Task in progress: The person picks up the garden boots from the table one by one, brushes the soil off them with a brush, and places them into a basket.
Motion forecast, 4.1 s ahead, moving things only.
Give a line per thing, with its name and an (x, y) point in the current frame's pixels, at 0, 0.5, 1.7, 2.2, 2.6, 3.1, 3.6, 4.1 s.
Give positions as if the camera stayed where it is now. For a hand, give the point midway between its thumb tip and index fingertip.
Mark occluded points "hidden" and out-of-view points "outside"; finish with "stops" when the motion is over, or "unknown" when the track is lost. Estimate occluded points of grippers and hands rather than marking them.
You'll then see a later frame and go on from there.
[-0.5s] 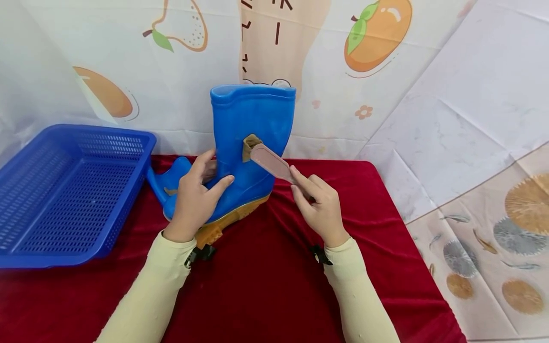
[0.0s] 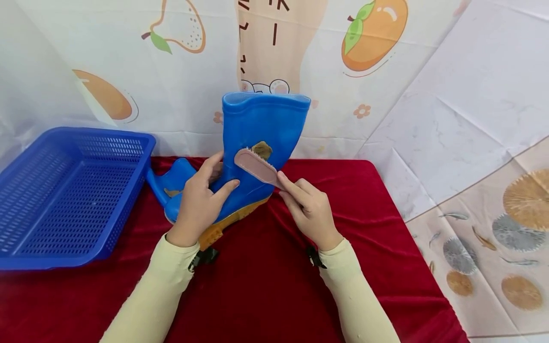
blue rubber boot with yellow sole: (250, 162) (241, 161) (237, 161) (247, 163) (243, 162) (241, 161) (240, 161) (246, 163)
pink scrubbing brush: (265, 172) (275, 167) (277, 166) (269, 172) (275, 170) (277, 170) (280, 167) (276, 170)
brown clump of soil: (261, 150) (246, 145) (243, 145) (257, 147) (253, 144) (250, 145) (247, 147) (257, 144)
left hand: (227, 166) (218, 162) (217, 162) (224, 166) (223, 166) (221, 165) (222, 166) (227, 169)
right hand: (278, 185) (285, 178) (286, 178) (280, 183) (285, 180) stops

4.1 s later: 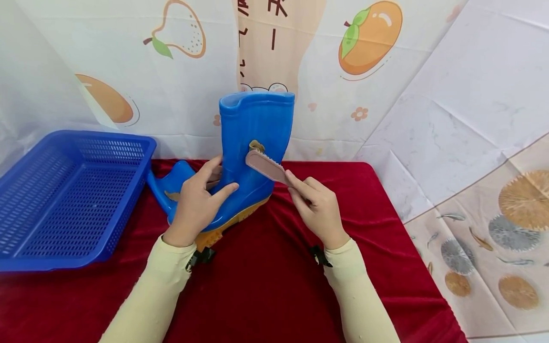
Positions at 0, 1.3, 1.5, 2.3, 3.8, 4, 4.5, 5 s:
blue rubber boot with yellow sole: (245, 165) (240, 160) (242, 162) (240, 161) (233, 159) (234, 158) (235, 158) (242, 163)
pink scrubbing brush: (274, 171) (287, 166) (278, 170) (265, 174) (285, 169) (287, 170) (296, 173) (306, 165)
brown clump of soil: (256, 146) (259, 147) (250, 152) (247, 144) hidden hidden (278, 217) (278, 217)
right hand: (287, 182) (297, 178) (291, 182) (279, 187) (293, 179) (298, 179) (306, 179) (312, 185)

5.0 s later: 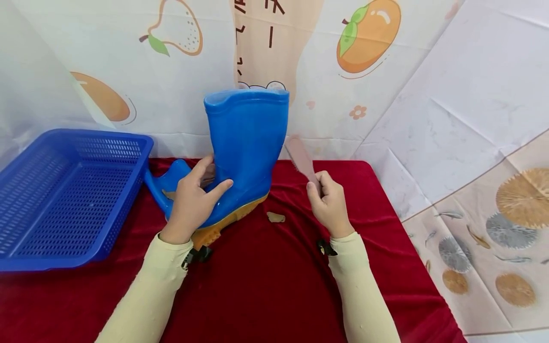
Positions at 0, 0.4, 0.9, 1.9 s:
blue rubber boot with yellow sole: (240, 162) (240, 161) (238, 161) (195, 154)
left hand: (220, 167) (220, 167) (219, 168) (173, 172)

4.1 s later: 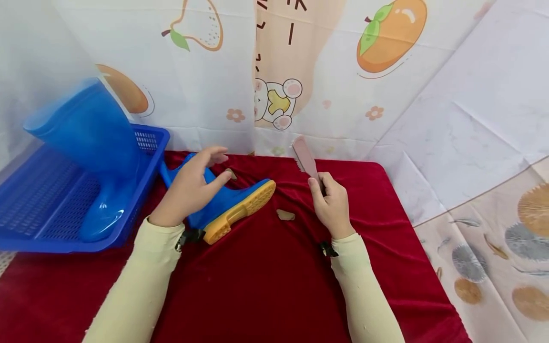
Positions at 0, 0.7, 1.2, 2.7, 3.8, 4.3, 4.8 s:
blue rubber boot with yellow sole: (220, 202) (220, 202) (220, 202) (220, 202) (213, 200) (214, 194) (216, 191)
pink scrubbing brush: (308, 162) (306, 163) (306, 163) (294, 175) stops
left hand: (223, 161) (222, 164) (224, 166) (178, 200) (179, 182) (182, 174) (188, 168)
right hand: (311, 182) (309, 182) (309, 182) (300, 188) stops

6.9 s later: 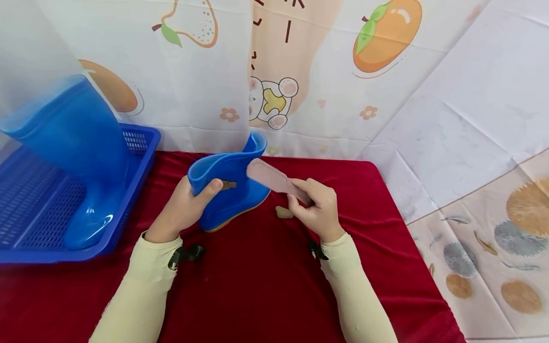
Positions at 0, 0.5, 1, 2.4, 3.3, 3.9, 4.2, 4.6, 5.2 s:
blue rubber boot with yellow sole: (230, 187) (232, 190) (232, 189) (231, 188) (224, 183) (240, 184) (239, 183) (230, 178) (238, 179)
pink scrubbing brush: (277, 181) (260, 193) (253, 192) (250, 194) (257, 189) (263, 180) (265, 179) (268, 179) (259, 188)
left hand: (219, 170) (226, 174) (225, 170) (218, 167) (207, 161) (222, 168) (219, 162) (207, 154) (219, 160)
right hand: (286, 190) (268, 198) (261, 197) (259, 198) (264, 197) (270, 189) (273, 188) (275, 187) (265, 195)

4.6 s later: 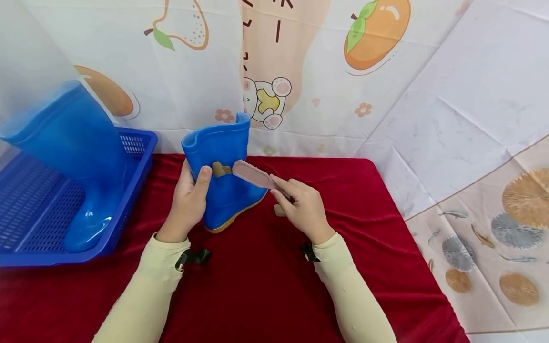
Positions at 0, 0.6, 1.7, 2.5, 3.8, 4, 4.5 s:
blue rubber boot with yellow sole: (224, 177) (231, 179) (231, 180) (232, 180) (235, 181) (236, 182) (228, 179)
pink scrubbing brush: (262, 178) (253, 187) (252, 188) (253, 190) (254, 189) (255, 187) (258, 185)
left hand: (200, 155) (212, 160) (211, 159) (212, 161) (216, 162) (218, 163) (204, 158)
right hand: (269, 185) (259, 194) (259, 195) (261, 195) (260, 195) (261, 193) (265, 191)

